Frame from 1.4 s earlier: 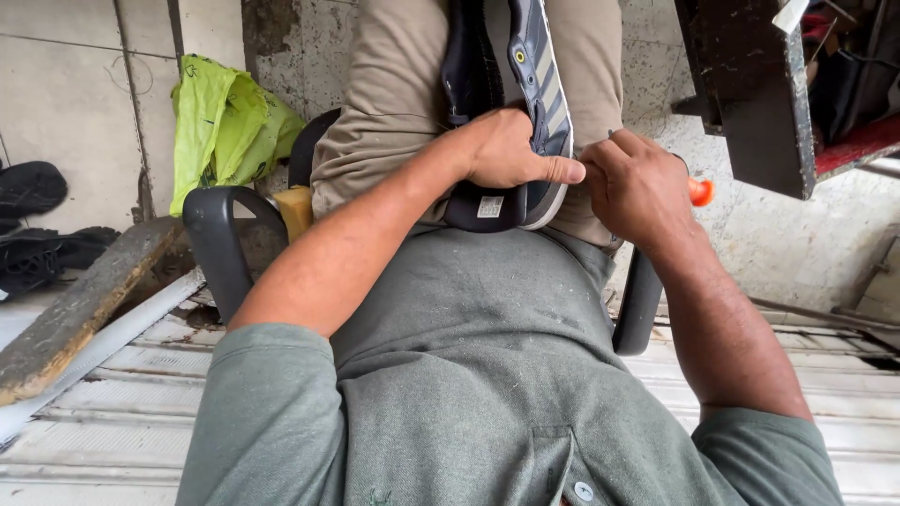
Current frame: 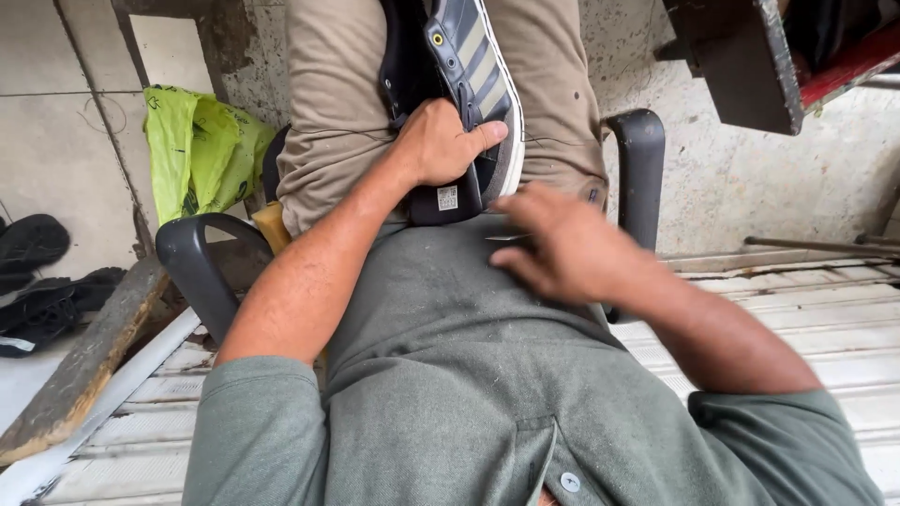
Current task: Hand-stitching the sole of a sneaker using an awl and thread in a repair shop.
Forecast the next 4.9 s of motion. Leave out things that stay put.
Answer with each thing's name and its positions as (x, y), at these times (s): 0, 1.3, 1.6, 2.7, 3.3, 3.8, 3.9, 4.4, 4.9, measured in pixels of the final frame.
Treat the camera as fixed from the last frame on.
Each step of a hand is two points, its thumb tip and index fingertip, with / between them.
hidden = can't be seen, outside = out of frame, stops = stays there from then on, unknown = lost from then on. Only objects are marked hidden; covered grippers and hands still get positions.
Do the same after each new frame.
navy striped sneaker: (464, 91) (457, 93) (453, 104) (449, 77) stops
thin dark stitching thread: hidden hidden hidden hidden (496, 154) (502, 142) (506, 142) (514, 137) (522, 132)
left hand: (505, 130)/(446, 154) (501, 137)/(476, 131) (499, 136)/(470, 143) (345, 120)/(329, 102) (254, 99)/(239, 83) (309, 94)/(287, 65) (337, 97)/(315, 70) (511, 137)/(530, 126) (509, 131)/(520, 122)
right hand: (499, 253)/(505, 211) (629, 214)/(614, 171) (616, 276)/(620, 256) (561, 158)/(546, 122) (511, 150)/(506, 157) (513, 150)/(510, 154) (514, 150)/(513, 151) (519, 144)/(521, 156) (527, 145)/(517, 150)

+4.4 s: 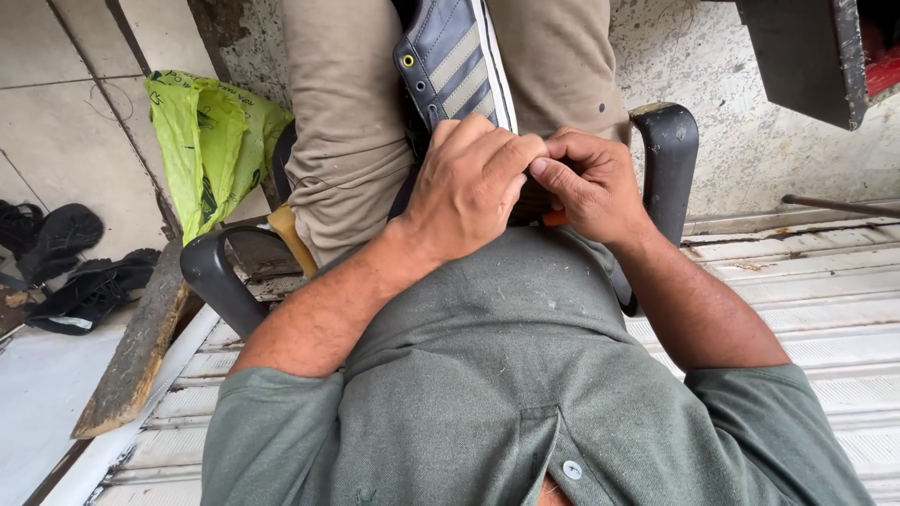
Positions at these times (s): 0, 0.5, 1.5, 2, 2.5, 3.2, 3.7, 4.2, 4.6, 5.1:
thin dark stitching thread: (524, 159) (532, 154) (529, 151) (533, 148) (532, 143) hidden hidden (347, 148) (322, 142) (318, 135)
left hand: (522, 166)/(542, 157) (520, 159)/(531, 152) (521, 160)/(534, 142) (527, 153)/(539, 137) (515, 137)/(531, 89) (410, 141)/(399, 92) (413, 169)/(371, 204) (212, 121)/(195, 171) (141, 76)/(171, 129) (148, 65)/(151, 102)
right hand: (532, 162)/(533, 173) (541, 161)/(530, 165) (527, 158)/(531, 153) (543, 158)/(538, 166) (568, 148)/(546, 137) (546, 154)/(546, 157) (530, 172)/(535, 179) (512, 176)/(514, 176) (495, 176)/(503, 175) (478, 167)/(481, 172)

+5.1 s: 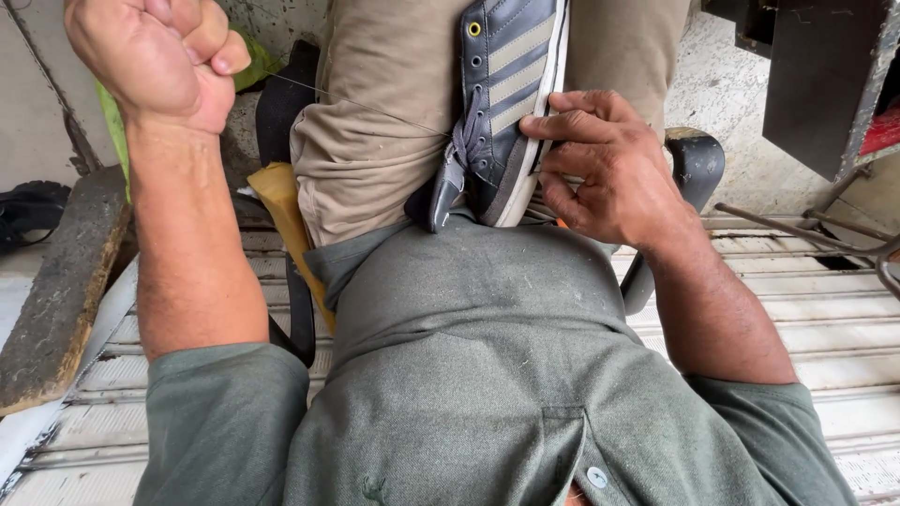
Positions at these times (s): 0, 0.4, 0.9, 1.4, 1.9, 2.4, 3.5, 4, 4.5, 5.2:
navy striped sneaker: (510, 79) (505, 77) (512, 79) (529, 107) (510, 83) (579, 17) (583, 33) (585, 29) (585, 29) (573, 12)
thin dark stitching thread: (352, 101) (339, 90) (358, 11) hidden hidden hidden hidden hidden hidden hidden
left hand: outside/(144, 28) outside outside (491, 209)/(541, 141) (494, 139)/outside (575, 64)/outside (532, 6)/outside (529, 18)/outside (527, 17)/outside outside
right hand: (541, 172)/(541, 177) (523, 170)/(536, 178) (521, 212)/(576, 139) (559, 206)/(601, 147) (724, 269)/(724, 276) (616, 127)/(606, 128) (588, 223)/(592, 225) (579, 251)/(583, 249) (576, 267)/(587, 263) (618, 269)/(613, 257)

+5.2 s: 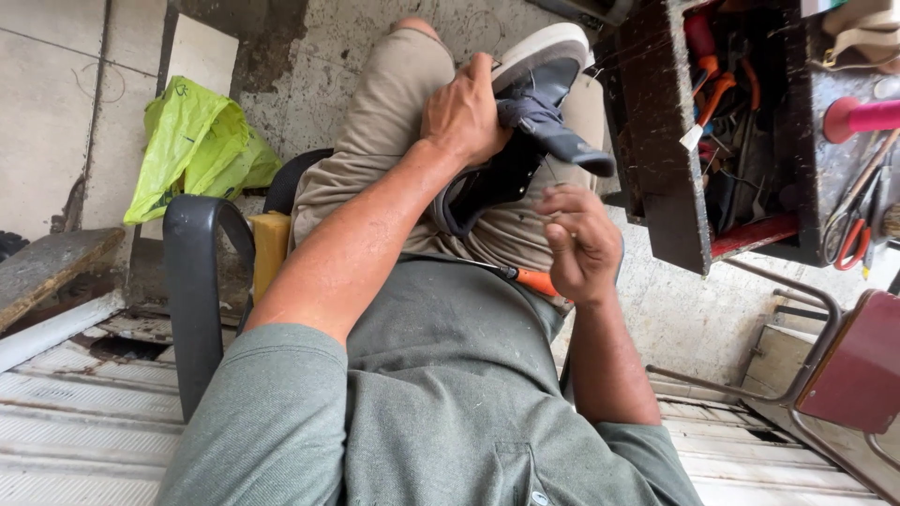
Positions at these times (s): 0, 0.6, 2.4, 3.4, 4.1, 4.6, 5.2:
navy striped sneaker: (515, 124) (507, 124) (534, 145) (544, 124) (518, 124) (529, 127) (543, 130)
flat metal knife with yellow tip: hidden hidden (774, 283) (770, 208) (791, 200) stops
left hand: (492, 103)/(488, 73) (519, 147)/(569, 75) (583, 116)/(583, 122) (578, 92)/(585, 100) (561, 68)/(521, 76) unknown
right hand: (551, 226)/(548, 233) (526, 283)/(529, 278) (744, 264)/(749, 282) (729, 225)/(752, 228) (623, 204)/(614, 198) (510, 230)/(527, 201) (541, 259)/(539, 260)

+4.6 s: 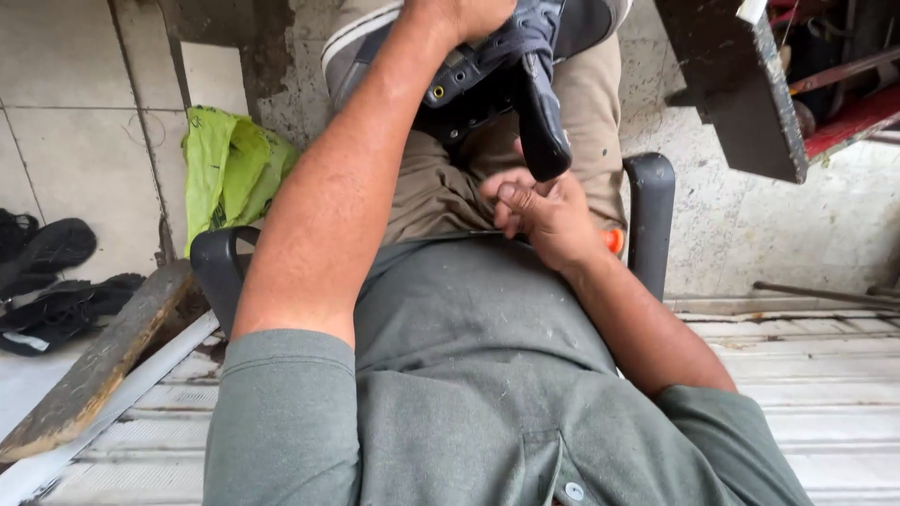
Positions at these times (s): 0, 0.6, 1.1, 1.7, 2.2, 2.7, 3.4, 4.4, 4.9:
navy striped sneaker: (485, 62) (497, 63) (508, 110) (506, 107) (506, 106) (507, 105) (506, 108) (505, 68) (463, 57)
right hand: (498, 187)/(517, 145) (522, 220)/(525, 220) (586, 216)/(583, 234) (577, 228)/(579, 243) (578, 234)/(579, 249) (579, 238)/(583, 252) (578, 245)/(582, 257) outside outside

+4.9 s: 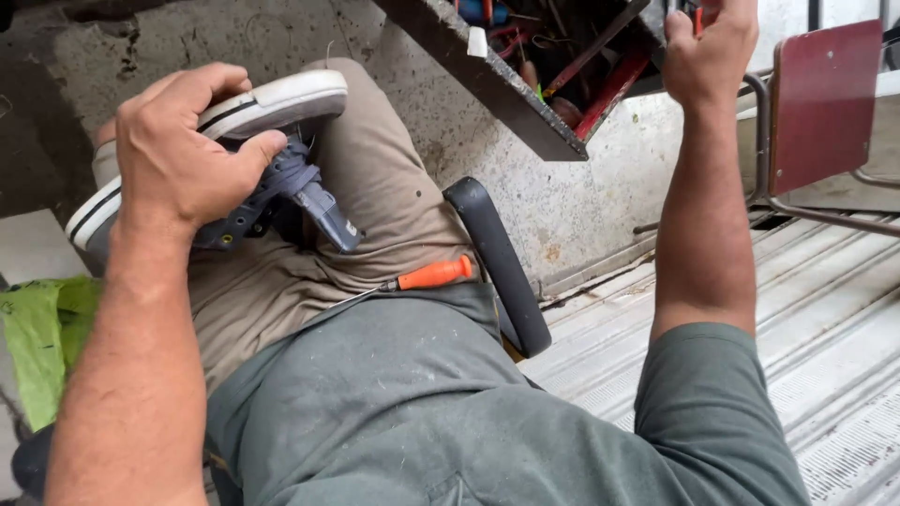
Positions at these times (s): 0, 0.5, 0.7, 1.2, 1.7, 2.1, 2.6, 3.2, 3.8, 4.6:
navy striped sneaker: (225, 169) (223, 182) (222, 184) (236, 164) (242, 161) (242, 162) (223, 157) (217, 186) stops
flat metal knife with yellow tip: (596, 48) (596, 48) (589, 39) (447, 121) (363, 119) (390, 111) (548, 133) (515, 174) (221, 293) (191, 168)
left hand: (276, 136)/(245, 95) (254, 139)/(238, 103) (238, 112)/(250, 107) (234, 95)/(238, 102) (238, 97)/(245, 102) (230, 88)/(239, 98) (234, 199)/(172, 94) (208, 197)/(165, 203) (137, 215)/(145, 260) (219, 210)/(179, 222)
right hand: (680, 13)/outside (627, 3)/(622, 25) (572, 42)/(566, 51) (447, 115)/(472, 107) (357, 126)/(382, 124) (370, 114)/(402, 114) (558, 146)/(583, 143) (581, 188)/(556, 142) (378, 228)/(390, 215) (284, 115)/(265, 120)

